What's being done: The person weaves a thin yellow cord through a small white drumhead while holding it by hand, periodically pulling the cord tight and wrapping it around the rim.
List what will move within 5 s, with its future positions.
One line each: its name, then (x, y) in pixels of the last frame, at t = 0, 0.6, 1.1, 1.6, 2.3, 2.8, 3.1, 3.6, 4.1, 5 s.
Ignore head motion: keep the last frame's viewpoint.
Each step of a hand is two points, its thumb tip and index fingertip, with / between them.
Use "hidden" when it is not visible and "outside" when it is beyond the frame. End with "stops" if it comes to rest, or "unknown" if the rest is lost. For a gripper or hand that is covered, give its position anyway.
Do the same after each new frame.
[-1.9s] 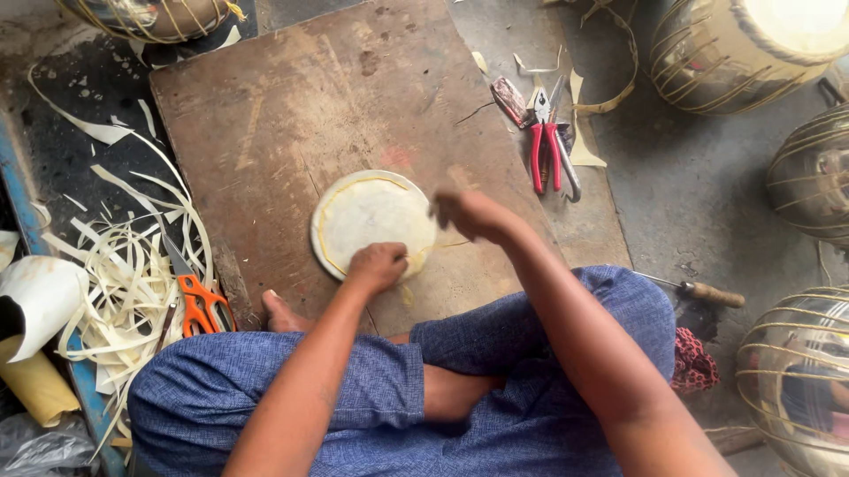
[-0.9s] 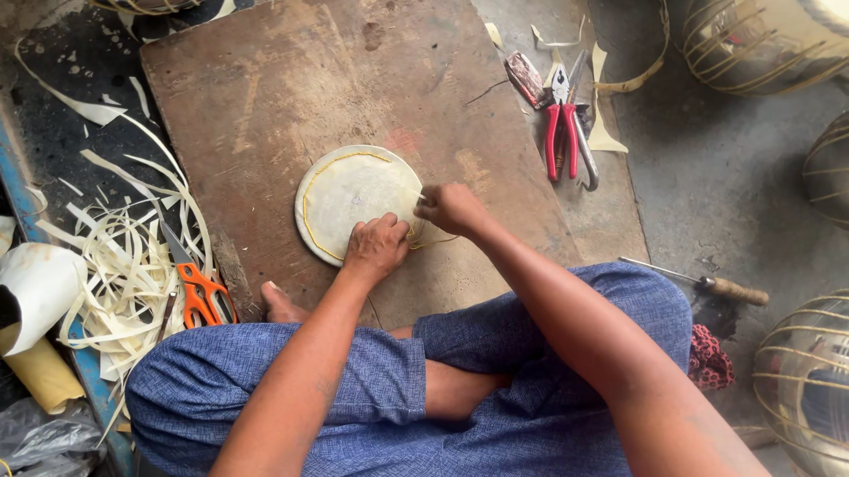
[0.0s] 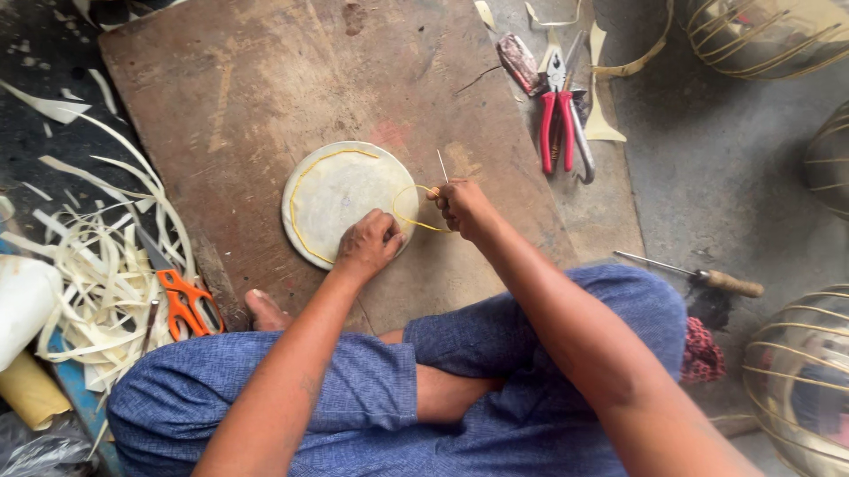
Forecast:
small round white drumhead: (349, 205) (352, 208) (353, 212) (365, 214) (358, 209) (362, 219) (342, 212) (350, 212) (354, 219) (357, 205)
thin yellow cord: (413, 213) (409, 261) (403, 271) (412, 278) (404, 247) (420, 220) (401, 257) (402, 250) (414, 252) (431, 217)
long metal needle: (442, 168) (421, 199) (406, 223) hidden hidden hidden hidden (394, 186) (409, 180) (437, 167)
left hand: (402, 238)/(392, 235) (403, 229)/(397, 230) (405, 236)/(398, 233) (406, 249)/(406, 244) (398, 242)/(391, 238) (404, 247)/(398, 245) (395, 243)/(385, 238) (392, 240)/(388, 235) (400, 251)/(390, 248) (413, 247)/(394, 242)
right hand: (437, 194)/(429, 196) (459, 227)/(444, 227) (428, 240)/(431, 233) (412, 228)/(422, 220) (478, 219)/(490, 209) (429, 218)/(437, 207) (413, 224)/(423, 215) (398, 209)/(398, 207) (419, 247)/(428, 240) (431, 176)/(435, 196)

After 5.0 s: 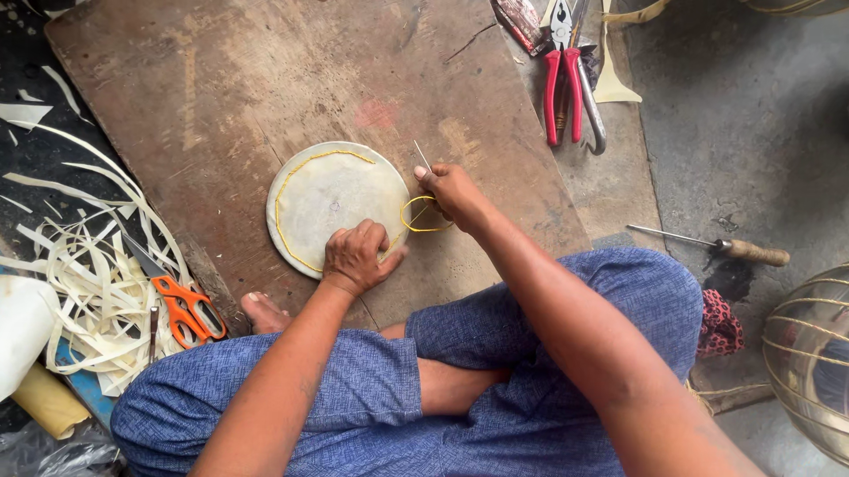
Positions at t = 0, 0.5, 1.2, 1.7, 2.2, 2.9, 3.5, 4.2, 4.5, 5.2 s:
small round white drumhead: (337, 209) (333, 217) (350, 246) (346, 288) (353, 283) (357, 298) (363, 320) (381, 341) (381, 344) (358, 371)
thin yellow cord: (419, 215) (410, 207) (402, 265) (385, 275) (337, 336) (403, 323) (384, 373) (450, 236) (370, 317) (423, 296)
long metal needle: (423, 159) (406, 144) (339, 201) (474, 164) (363, 263) (383, 281) (365, 256) (386, 266) (395, 270) hidden
left hand: (402, 250)/(380, 247) (403, 247)/(375, 243) (331, 189)/(318, 173) (318, 257)/(312, 230) (323, 253)/(323, 226) (351, 279)/(350, 256) (361, 302)/(362, 283) (376, 311)/(397, 325) (354, 321)/(376, 314) (333, 377)/(351, 366)
right hand: (417, 169)/(423, 191) (404, 175)/(406, 177) (364, 238)/(354, 221) (495, 215)/(472, 199) (386, 298)/(383, 284) (403, 307)/(400, 303) (387, 313)/(404, 294) (565, 102)/(563, 105) (405, 296)/(404, 286) (488, 229)/(485, 204)

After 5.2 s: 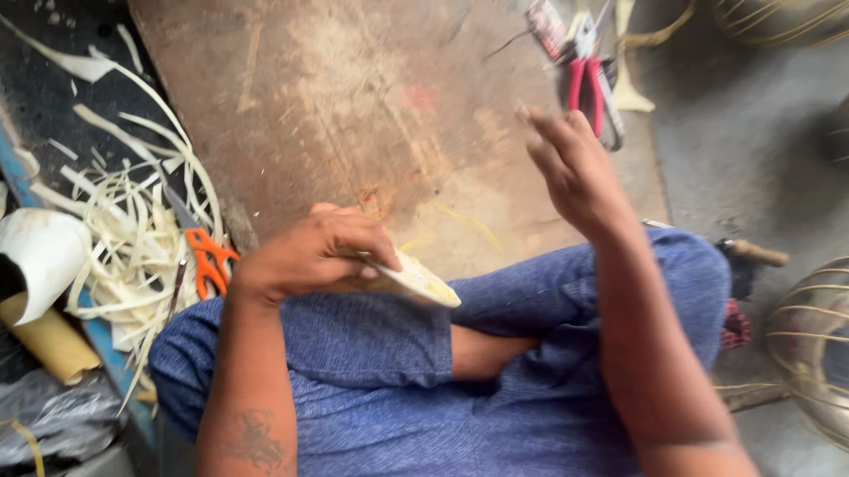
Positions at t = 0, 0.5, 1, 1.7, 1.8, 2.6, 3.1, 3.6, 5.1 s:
small round white drumhead: (401, 276) (400, 254) (404, 248) (394, 243) (395, 240) (404, 228) (395, 252) (367, 264) (387, 216)
thin yellow cord: (458, 220) (433, 275) (431, 266) (423, 271) (424, 269) (440, 223) (426, 204) (459, 258) (421, 175)
left hand: (376, 281)/(394, 270) (365, 293)/(386, 286) (370, 289)/(393, 281) (369, 293)/(389, 286) (372, 292)/(391, 284) (395, 252)/(410, 249) (391, 232)/(400, 208) (392, 212)/(392, 219) (387, 195)/(379, 188)
right hand: (526, 152)/(524, 130) (473, 280)/(449, 275) (468, 271)/(451, 276) (467, 280)/(455, 277) (461, 288)/(456, 281) (458, 260)/(446, 256) (458, 224)/(446, 224) (452, 226)/(441, 224) (455, 189)/(450, 183)

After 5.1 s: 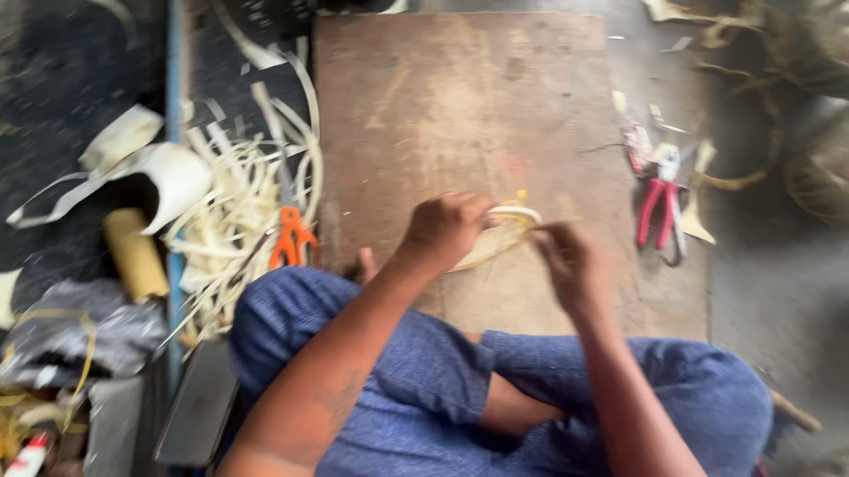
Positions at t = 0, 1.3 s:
small round white drumhead: (488, 236) (474, 210)
left hand: (496, 218)/(491, 212) (478, 179)/(474, 164)

